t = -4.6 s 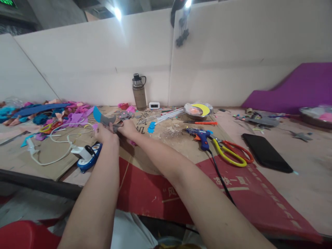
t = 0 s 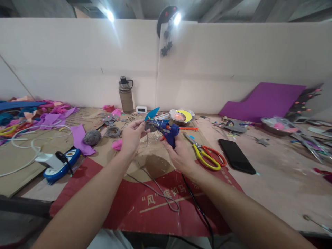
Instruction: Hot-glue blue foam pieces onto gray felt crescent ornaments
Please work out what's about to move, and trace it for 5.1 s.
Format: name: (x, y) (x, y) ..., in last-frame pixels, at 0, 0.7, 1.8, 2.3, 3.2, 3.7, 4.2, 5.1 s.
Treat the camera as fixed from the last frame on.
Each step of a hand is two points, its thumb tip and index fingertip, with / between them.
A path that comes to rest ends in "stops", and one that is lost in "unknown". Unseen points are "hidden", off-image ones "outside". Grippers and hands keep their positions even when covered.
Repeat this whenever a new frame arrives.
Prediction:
blue hot glue gun: (169, 129) (168, 129) (173, 126) (174, 132) (175, 140) (182, 141) stops

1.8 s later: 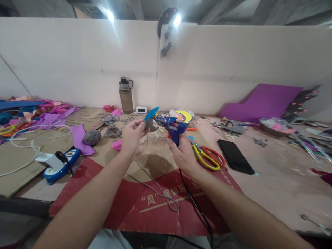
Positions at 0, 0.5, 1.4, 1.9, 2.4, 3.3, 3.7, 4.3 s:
gray felt crescent with blue foam piece: (150, 120) (150, 119) (147, 117) (149, 117) (154, 122) (154, 123) stops
blue hot glue gun: (173, 127) (174, 132) (174, 140) (182, 142) (182, 142) (182, 142) hidden hidden

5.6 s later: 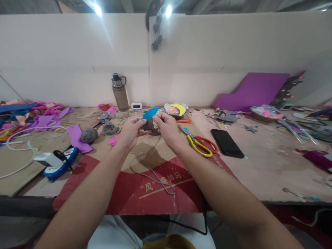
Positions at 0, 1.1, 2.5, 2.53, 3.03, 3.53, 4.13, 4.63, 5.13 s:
gray felt crescent with blue foam piece: (149, 119) (148, 122) (145, 119) (145, 119) (138, 118) (134, 121) (147, 120) (159, 123) (157, 123)
gray string: (154, 174) (154, 173) (154, 172) (154, 172) (154, 172) (154, 169) (153, 168) (160, 173) (158, 173)
left hand: (148, 119)/(146, 121) (148, 120)/(144, 120) (144, 118)/(144, 120) (144, 118)/(143, 120) (134, 116)/(132, 118) (129, 119)/(127, 117) (141, 117)/(139, 118) (153, 139)/(162, 137) (151, 136)/(157, 135)
right hand: (153, 116)/(157, 122) (150, 119)/(151, 121) (154, 120)/(154, 120) (154, 120)/(154, 121) (150, 122)/(151, 126) (152, 128)/(154, 137) (154, 122)/(153, 127) (160, 122)/(166, 101) (159, 118)/(154, 113)

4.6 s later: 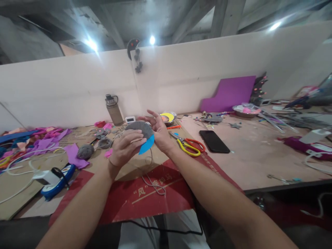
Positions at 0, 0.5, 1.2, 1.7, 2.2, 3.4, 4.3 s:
gray felt crescent with blue foam piece: (144, 131) (143, 132) (142, 133) (143, 134) (133, 130) (124, 131) (125, 128)
blue hot glue gun: (163, 138) (163, 138) (163, 138) (163, 138) (163, 138) (158, 136) (140, 128)
left hand: (141, 146)/(147, 142) (140, 144)/(144, 142) (138, 143)/(140, 140) (141, 147)/(141, 142) (131, 134)/(132, 131) (119, 131)/(117, 131) (124, 128)/(121, 131)
right hand: (143, 130)/(147, 113) (144, 127)/(141, 124) (147, 122)/(144, 122) (146, 127)/(144, 129) (168, 116)/(162, 120) (160, 142)/(160, 139) (144, 136)/(142, 128)

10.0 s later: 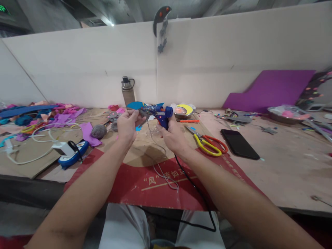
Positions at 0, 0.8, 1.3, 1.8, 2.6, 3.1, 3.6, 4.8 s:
gray felt crescent with blue foam piece: (140, 110) (140, 110) (139, 110) (143, 110) (152, 114) (155, 116) (155, 116) (157, 116)
blue hot glue gun: (162, 114) (162, 114) (174, 110) hidden hidden hidden hidden hidden
left hand: (140, 109)/(136, 114) (141, 108)/(137, 113) (136, 109)/(132, 112) (141, 112)/(139, 113) (150, 114)/(146, 117) (151, 116)/(148, 118) (152, 115)/(148, 118) (157, 117)/(153, 116)
right hand: (158, 125)/(159, 113) (158, 125)/(158, 114) (166, 119)/(168, 114) unknown

